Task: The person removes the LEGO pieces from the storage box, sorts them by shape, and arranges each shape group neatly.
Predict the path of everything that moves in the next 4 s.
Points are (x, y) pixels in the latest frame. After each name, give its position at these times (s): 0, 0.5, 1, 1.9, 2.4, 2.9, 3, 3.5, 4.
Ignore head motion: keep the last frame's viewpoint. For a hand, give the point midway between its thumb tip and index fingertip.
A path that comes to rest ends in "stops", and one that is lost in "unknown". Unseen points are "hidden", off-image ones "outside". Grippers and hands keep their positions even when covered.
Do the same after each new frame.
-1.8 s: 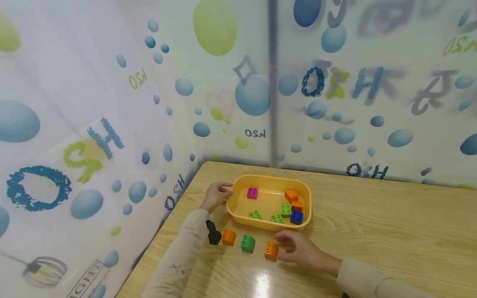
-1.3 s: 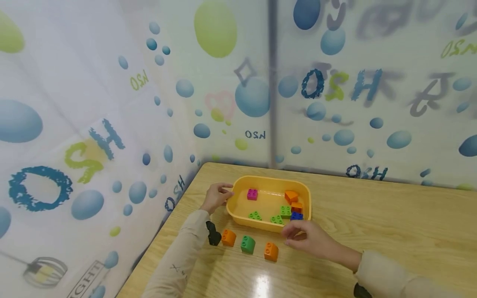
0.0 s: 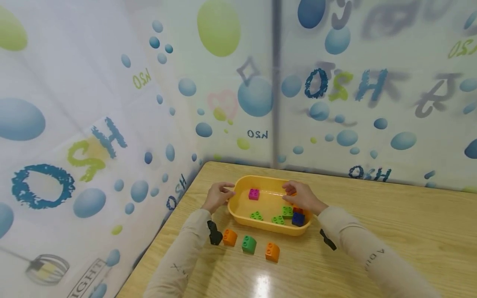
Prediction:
orange curved brick: (293, 196) (293, 196) (287, 195) (281, 200) stops
right hand: (279, 193) (280, 193) (280, 195) (275, 199) (274, 200) stops

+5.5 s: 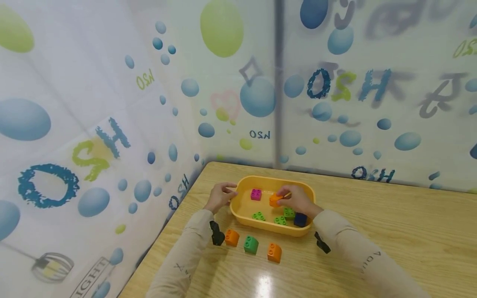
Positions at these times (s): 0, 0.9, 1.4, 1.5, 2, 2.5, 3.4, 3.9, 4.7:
orange curved brick: (275, 200) (294, 224) (300, 259) (300, 261) (299, 262) (300, 258) (298, 257) (299, 261) (299, 262)
right hand: (274, 200) (293, 222) (299, 254) (299, 257) (297, 258) (298, 255) (292, 255) (293, 259) (296, 256)

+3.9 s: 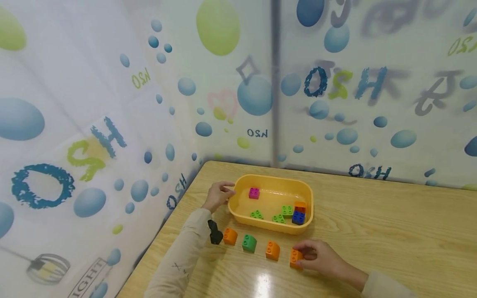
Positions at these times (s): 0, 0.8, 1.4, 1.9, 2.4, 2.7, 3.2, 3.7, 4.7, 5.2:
orange curved brick: (300, 207) (300, 207) (300, 207) (300, 207) hidden hidden hidden hidden (285, 203) (285, 203)
right hand: (290, 257) (294, 254) (298, 219) (288, 199) (284, 201) (284, 201) (284, 204) (278, 198) (278, 200) (278, 204)

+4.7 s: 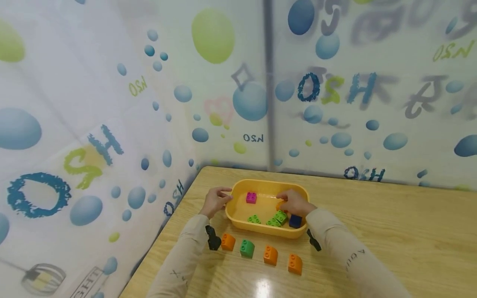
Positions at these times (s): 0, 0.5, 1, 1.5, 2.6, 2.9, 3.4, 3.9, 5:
orange curved brick: (282, 206) (281, 206) (281, 203) (282, 202) (305, 223) (308, 240) (319, 259) (320, 262) (329, 266)
right hand: (275, 203) (275, 208) (275, 202) (277, 202) (301, 220) (305, 237) (314, 256) (315, 262) (323, 265)

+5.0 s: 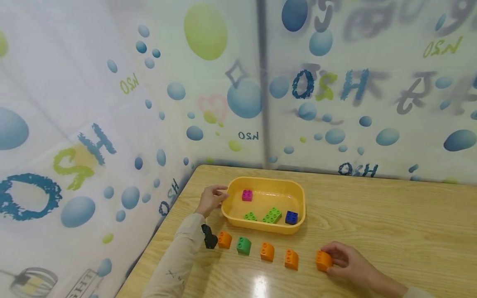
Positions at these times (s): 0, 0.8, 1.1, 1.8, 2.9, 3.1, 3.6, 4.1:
right hand: (319, 260) (316, 264) (315, 264) (315, 263) (316, 252) (312, 232) (287, 203) (271, 205)

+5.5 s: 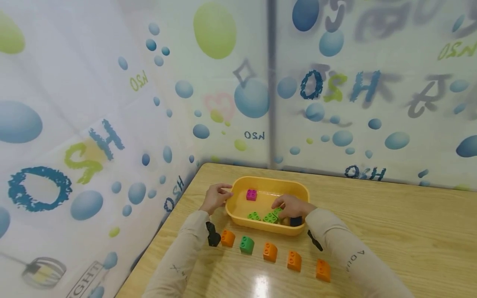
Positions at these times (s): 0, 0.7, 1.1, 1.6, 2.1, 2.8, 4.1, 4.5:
light green square brick: (278, 213) (277, 209) (278, 209) (278, 203) (274, 208) (249, 246) (222, 268) (222, 267)
right hand: (272, 213) (273, 209) (274, 210) (273, 204) (268, 210) (243, 247) (214, 270) (217, 271)

